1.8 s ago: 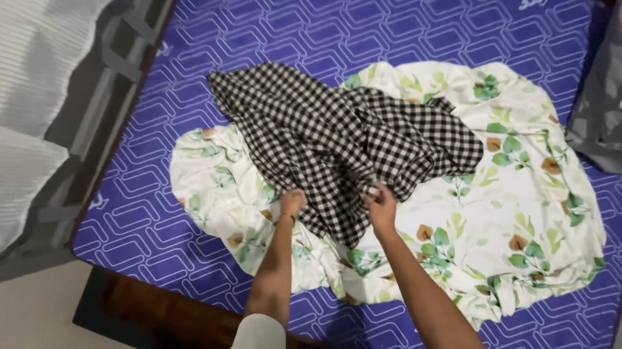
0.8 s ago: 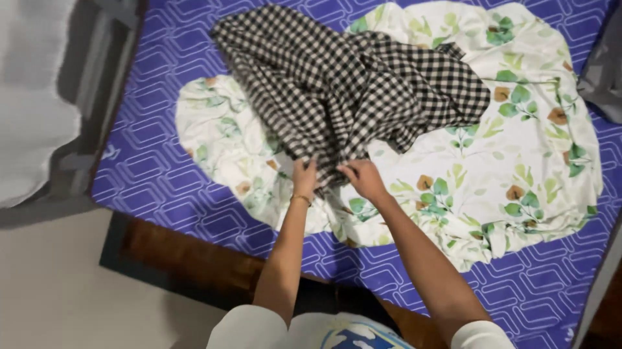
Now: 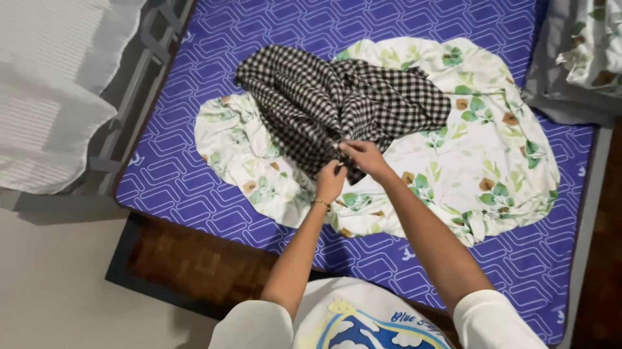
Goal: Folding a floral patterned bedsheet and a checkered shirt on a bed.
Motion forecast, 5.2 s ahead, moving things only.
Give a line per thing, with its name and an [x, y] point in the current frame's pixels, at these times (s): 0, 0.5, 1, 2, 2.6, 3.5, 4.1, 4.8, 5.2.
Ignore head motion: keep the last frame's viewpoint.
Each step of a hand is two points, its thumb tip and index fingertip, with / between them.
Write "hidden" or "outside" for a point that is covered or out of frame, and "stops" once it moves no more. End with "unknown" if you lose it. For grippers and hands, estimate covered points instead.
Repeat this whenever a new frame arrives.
left hand: [344, 169]/[342, 165] [352, 173]/[348, 160] [348, 171]/[347, 159] [345, 155]/[339, 150] [350, 158]/[347, 159] [358, 161]/[354, 159] [353, 159]/[351, 159] [362, 174]/[367, 170] [374, 182]/[384, 175]
right hand: [339, 150]/[344, 146] [346, 161]/[350, 161] [349, 161]/[351, 154] [354, 160]/[353, 156] [357, 167]/[356, 157] [363, 165]/[364, 156] [356, 174]/[356, 161] [375, 181]/[373, 170] [395, 185]/[389, 179]

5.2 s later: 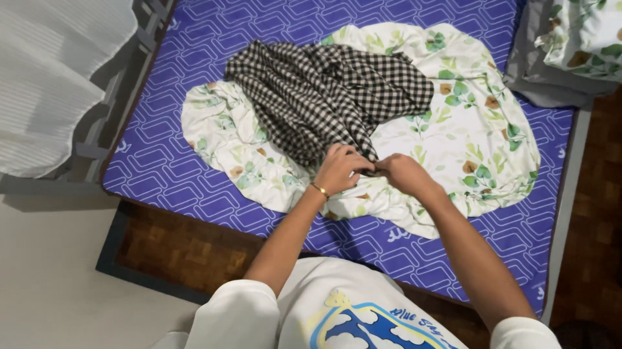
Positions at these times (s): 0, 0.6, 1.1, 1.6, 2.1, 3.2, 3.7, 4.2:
left hand: [360, 172]/[370, 164] [353, 151]/[353, 145] [358, 150]/[356, 145] [343, 157]/[346, 148] [332, 141]/[339, 135] [336, 130]/[340, 128] [336, 129]/[341, 124] [344, 141]/[343, 135]
right hand: [382, 173]/[376, 168] [405, 167]/[405, 161] [371, 163]/[373, 145] [385, 163]/[386, 155] [390, 152]/[388, 149] [431, 123]/[425, 120] [432, 117]/[424, 110] [435, 116]/[427, 108]

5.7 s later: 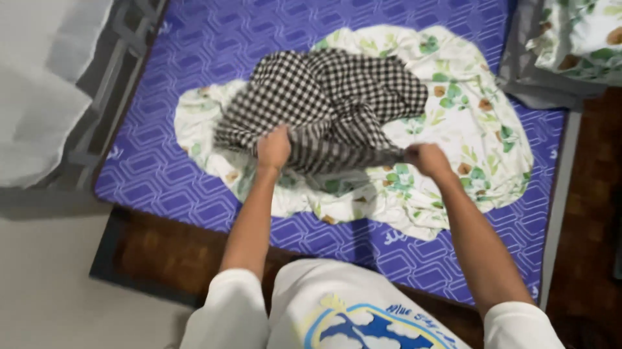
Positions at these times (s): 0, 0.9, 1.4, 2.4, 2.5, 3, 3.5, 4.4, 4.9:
black and white checkered shirt: [321, 109] [339, 107] [334, 105] [333, 94] [341, 96] [342, 101] [353, 94] [346, 97] [345, 98]
left hand: [284, 132]/[284, 138] [302, 97]/[307, 88] [298, 38]/[300, 38] [320, 53]/[323, 41] [337, 61]/[342, 48] [360, 53]/[365, 38] outside [290, 115]/[293, 110] [288, 124]/[288, 116]
right hand: [417, 157]/[409, 151] [403, 161]/[405, 151] [356, 168]/[356, 165] [328, 137]/[348, 120] [326, 124]/[351, 98] [355, 123]/[361, 106] [373, 140]/[380, 133] [476, 73]/[472, 64] [476, 60]/[473, 55]

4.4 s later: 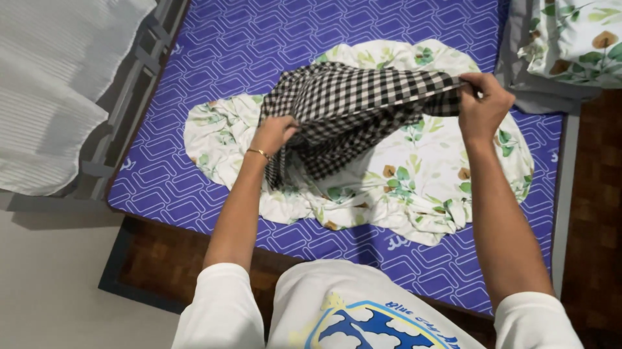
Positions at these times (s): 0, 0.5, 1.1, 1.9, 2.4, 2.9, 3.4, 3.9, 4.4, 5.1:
black and white checkered shirt: [345, 111] [344, 112] [333, 117] [340, 96] [339, 96] [332, 110] [333, 116] [340, 144] [344, 147] [361, 138]
left hand: [293, 130]/[296, 126] [291, 138]/[291, 131] [283, 64]/[279, 62] outside/[338, 8] outside [209, 33]/[210, 24] [210, 76]/[212, 74] [257, 177]/[262, 180] [292, 182]/[292, 180] [341, 151]/[339, 155]
right hand: [465, 86]/[460, 77] [462, 73]/[459, 69] [426, 139]/[425, 129] [331, 154]/[336, 152] [344, 147]/[351, 140] [374, 142]/[374, 135] [388, 140]/[390, 123] [367, 218]/[372, 225] [387, 206]/[389, 198] [381, 195]/[381, 198]

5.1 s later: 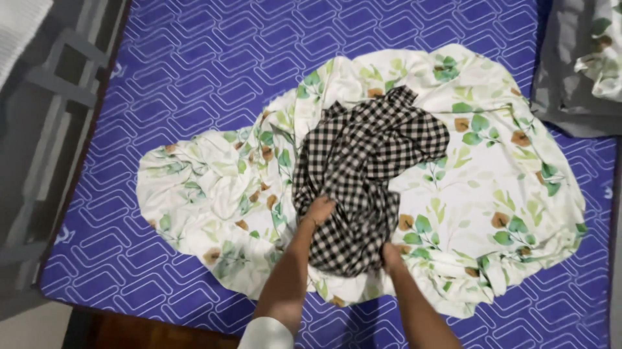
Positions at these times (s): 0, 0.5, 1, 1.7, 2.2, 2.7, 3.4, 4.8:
black and white checkered shirt: [355, 179] [378, 22] [327, 95] [323, 127] [311, 104] [309, 135] [324, 179] [337, 180]
left hand: [334, 201]/[332, 203] [245, 13]/outside [254, 187]/[253, 186] [271, 247]/[268, 242] [237, 180]/[232, 179] [244, 262]/[230, 251] [283, 269]/[276, 265] [318, 214]/[305, 215]
right hand: [381, 240]/[381, 240] [474, 48]/[480, 26] [402, 186]/[404, 186] [392, 236]/[390, 223] [397, 166]/[395, 161] [389, 231]/[389, 224] [373, 248]/[379, 246] [365, 212]/[373, 214]

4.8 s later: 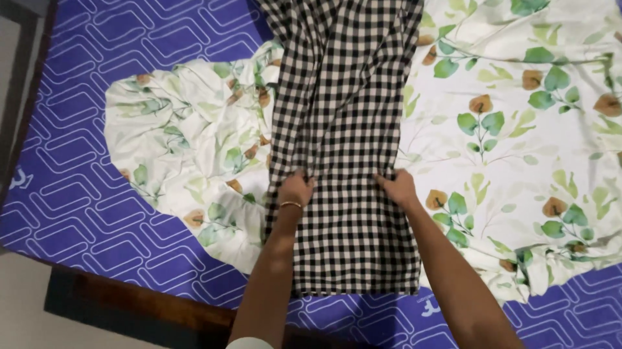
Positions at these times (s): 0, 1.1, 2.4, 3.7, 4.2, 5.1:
black and white checkered shirt: [345, 131] [314, 117] [319, 123] [351, 97] [329, 85] [292, 131]
left hand: [316, 178]/[301, 176] [297, 157]/[289, 148] [321, 191]/[304, 171] [358, 182]/[360, 171] [279, 169]/[264, 146] [282, 201]/[275, 202]
right hand: [376, 177]/[387, 178] [342, 234]/[345, 209] [333, 166]/[343, 170] [411, 47]/[416, 41] outside [342, 187]/[347, 183]

